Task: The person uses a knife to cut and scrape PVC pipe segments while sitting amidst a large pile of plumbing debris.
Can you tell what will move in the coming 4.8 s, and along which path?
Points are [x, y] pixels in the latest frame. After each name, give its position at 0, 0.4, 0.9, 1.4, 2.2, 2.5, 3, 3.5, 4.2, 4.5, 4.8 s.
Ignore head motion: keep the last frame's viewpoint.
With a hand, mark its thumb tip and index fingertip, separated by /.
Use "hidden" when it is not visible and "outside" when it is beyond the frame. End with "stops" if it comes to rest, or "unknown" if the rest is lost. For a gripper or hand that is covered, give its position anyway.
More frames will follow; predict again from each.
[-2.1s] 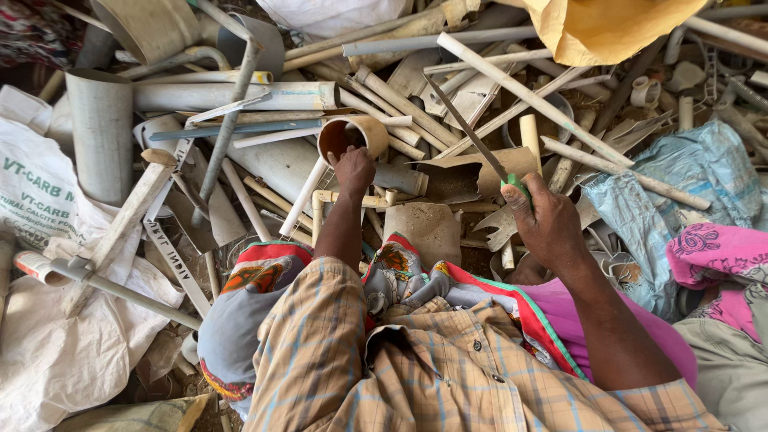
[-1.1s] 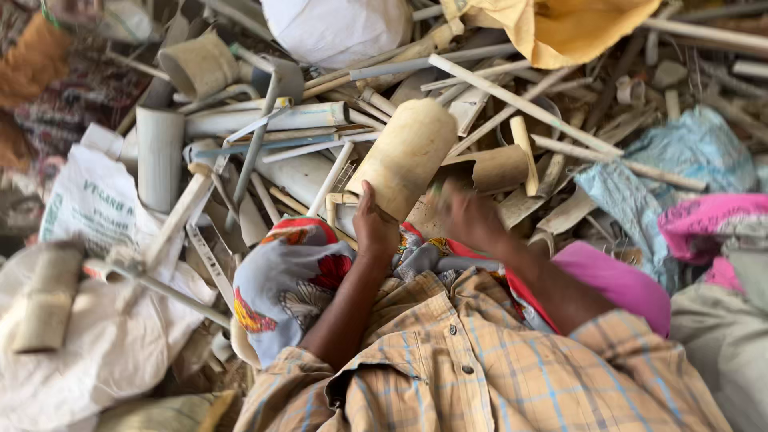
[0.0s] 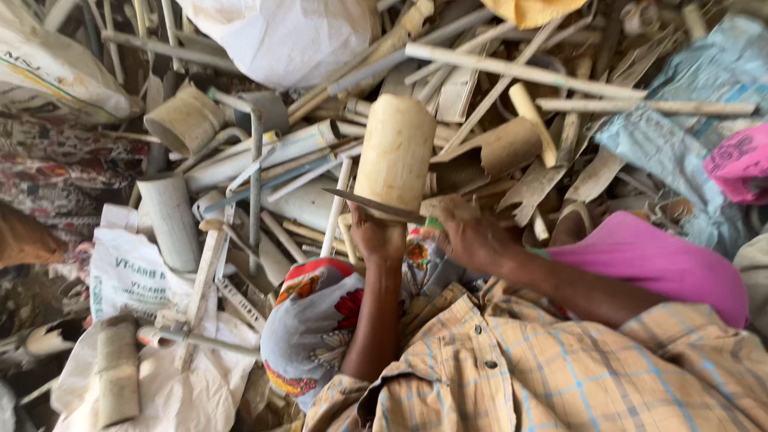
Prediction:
wide cream PVC pipe segment: [394, 156] [401, 157] [406, 151] [401, 166] [399, 155] [401, 152] [405, 151] [406, 143] [426, 146] [430, 157] [420, 141]
green-handled knife: [396, 212] [397, 212] [427, 166] [431, 123] [430, 159] [429, 171] [464, 116] [455, 139] [444, 170] [440, 183] [435, 180]
left hand: [351, 196]/[370, 174] [356, 197]/[376, 176] [364, 198]/[385, 177] [350, 198]/[372, 179] [378, 195]/[380, 177] [367, 189]/[382, 175] [379, 187]/[387, 173] [408, 195]/[405, 178] [432, 194]/[412, 160] [438, 182]/[432, 160] [434, 187]/[433, 170]
right hand: [426, 234]/[437, 211] [425, 230]/[441, 207] [443, 188]/[456, 180] [448, 166]/[468, 154] [455, 154]/[469, 158] [438, 193]/[450, 182] [462, 147]/[474, 136] [443, 163]/[450, 164] [471, 167]/[493, 166] [470, 188]/[469, 178] [488, 138]/[503, 126]

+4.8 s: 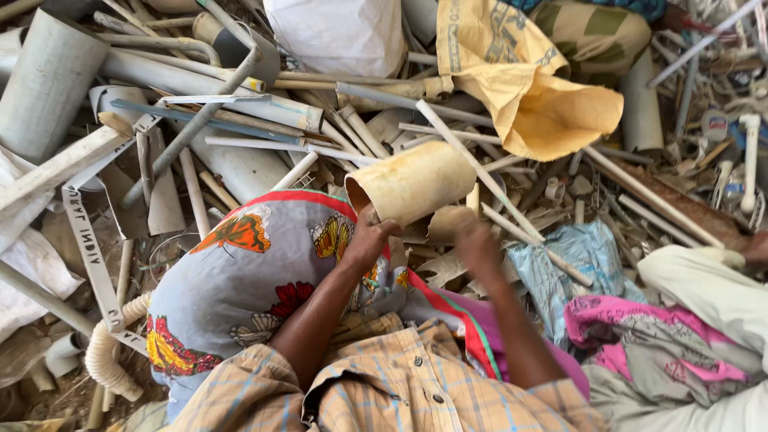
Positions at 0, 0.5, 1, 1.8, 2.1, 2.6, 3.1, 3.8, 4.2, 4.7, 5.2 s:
wide cream PVC pipe segment: [412, 184] [409, 188] [404, 187] [421, 198] [406, 171] [399, 180] [401, 189] [407, 185] [396, 193] [394, 185] [399, 182]
green-handled knife: [398, 220] [397, 212] hidden hidden hidden [398, 208] [411, 199] [429, 186] [391, 224] [416, 215] hidden
left hand: [398, 224]/[404, 211] [402, 231]/[413, 211] [396, 241]/[408, 220] [404, 230]/[408, 191] [407, 224]/[409, 211] [396, 228]/[407, 211] [395, 237]/[407, 217] [395, 225]/[400, 213] [393, 228]/[393, 214] [393, 230]/[401, 217] [399, 234]/[408, 213]
right hand: [456, 217]/[464, 217] [424, 240]/[430, 240] [456, 218]/[461, 235] [451, 206]/[450, 227] [442, 222]/[443, 217] [418, 238]/[426, 240] [439, 215]/[438, 212] [438, 219]/[456, 215] [416, 248]/[423, 240] [427, 223]/[436, 222] [455, 200]/[460, 206]

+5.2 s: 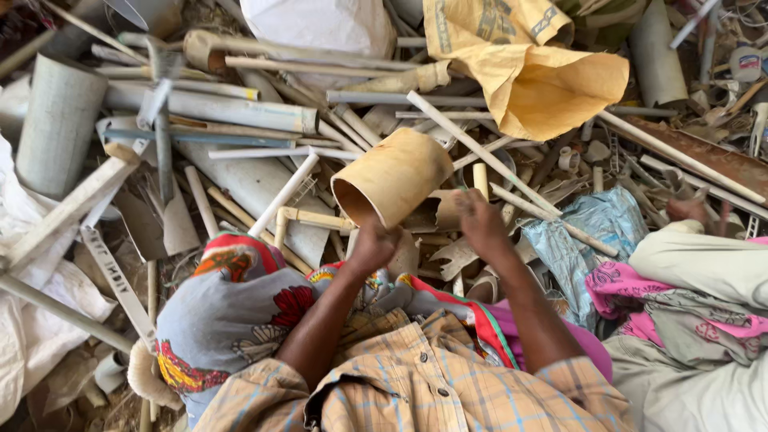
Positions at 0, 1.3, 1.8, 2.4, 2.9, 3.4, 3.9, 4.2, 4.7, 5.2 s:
wide cream PVC pipe segment: [394, 178] [394, 183] [400, 193] [400, 181] [392, 184] [395, 182] [396, 186] [396, 189] [400, 193] [398, 199]
green-handled knife: hidden [422, 202] [438, 170] [397, 218] [398, 227] [429, 193] [432, 177] [426, 202] [441, 179] [422, 217]
left hand: [402, 229]/[407, 207] [401, 238]/[408, 219] [406, 241]/[415, 222] [391, 232]/[400, 217] [400, 230]/[401, 217] [402, 234]/[404, 219] [402, 240]/[412, 219] [402, 239]/[413, 220] [399, 245]/[405, 229] [398, 245]/[403, 231]
right hand: [452, 187]/[460, 191] [429, 221]/[436, 218] [444, 195]/[452, 199] [417, 228]/[424, 224] [418, 246]/[420, 238] [434, 212]/[442, 217] [439, 205]/[446, 204] [428, 220]/[424, 213] [449, 200]/[444, 206] [429, 214]/[432, 238]

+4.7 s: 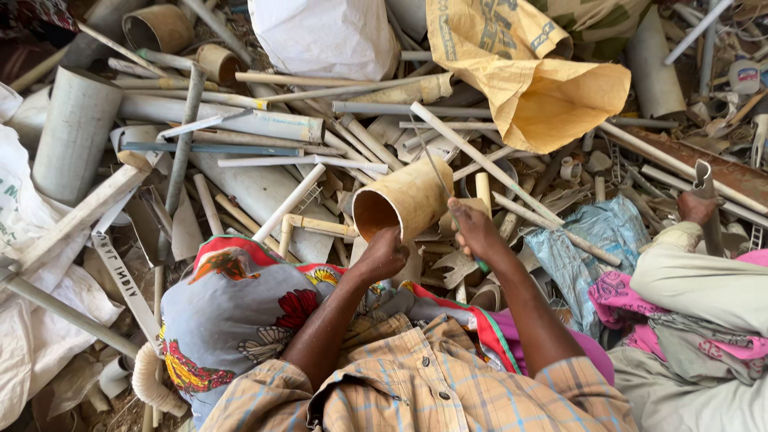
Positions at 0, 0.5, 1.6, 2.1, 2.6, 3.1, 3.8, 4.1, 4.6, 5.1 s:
wide cream PVC pipe segment: [403, 199] [401, 206] [393, 195] [390, 192] [385, 196] [393, 194] [393, 197] [394, 195] [397, 202] [390, 202]
green-handled knife: [444, 187] [424, 223] [428, 216] [416, 227] [413, 221] [442, 199] [426, 221] [426, 222] hidden hidden
left hand: [402, 251]/[408, 235] [400, 251]/[405, 237] [400, 238]/[404, 222] [388, 231]/[392, 223] [389, 228]/[394, 219] [403, 238]/[397, 219] [406, 240]/[410, 227] [406, 239]/[412, 227] [403, 251]/[406, 235] [400, 245]/[404, 228]
right hand: [452, 208]/[446, 213] [431, 221]/[434, 245] [417, 228]/[425, 237] [419, 241]/[428, 240] [425, 241]/[433, 237] [436, 211]/[438, 212] [425, 238]/[421, 228] [425, 240]/[422, 234] [426, 226]/[431, 242] [430, 226]/[427, 227]

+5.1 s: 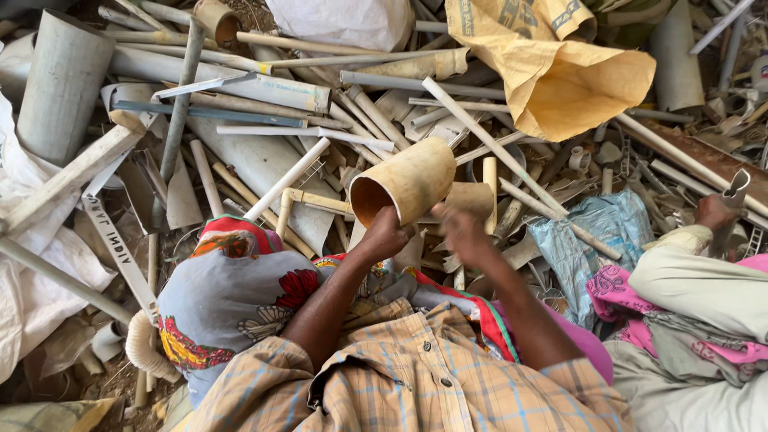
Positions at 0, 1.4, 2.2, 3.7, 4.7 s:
wide cream PVC pipe segment: [403, 184] [398, 179] [382, 166] [380, 165] [395, 176]
green-handled knife: hidden [452, 174] [440, 180] [396, 228] [386, 221]
left hand: [410, 229]/[415, 213] [388, 227]/[388, 211] [372, 206]/[367, 189] [318, 172]/[366, 164] [341, 177]/[382, 167]
right hand: [442, 212]/[439, 213] [457, 192]/[454, 204] [447, 215]/[456, 218] [400, 245]/[412, 236] [402, 244]/[402, 240]

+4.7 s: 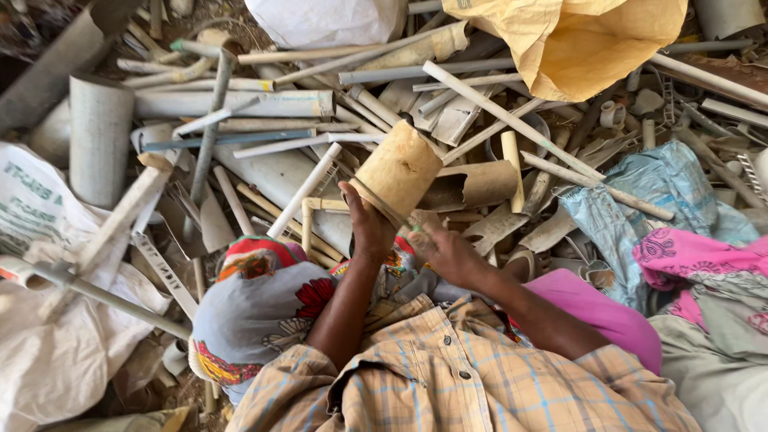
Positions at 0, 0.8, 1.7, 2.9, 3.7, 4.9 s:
wide cream PVC pipe segment: [396, 172] [404, 177] [434, 195] [461, 172] [429, 180] [403, 177]
green-handled knife: [396, 217] [426, 213] [403, 215] [558, 136] [517, 149] [453, 187]
left hand: [342, 186]/[383, 166] [418, 207]/[422, 198] [425, 236]/[427, 220] [433, 217]/[436, 201] [406, 195]/[413, 185] [388, 192]/[401, 192]
right hand: [414, 237]/[417, 231] [439, 222]/[439, 217] [437, 232]/[443, 214] [520, 163]/[522, 165] [493, 166]/[505, 164] [450, 196]/[451, 197]

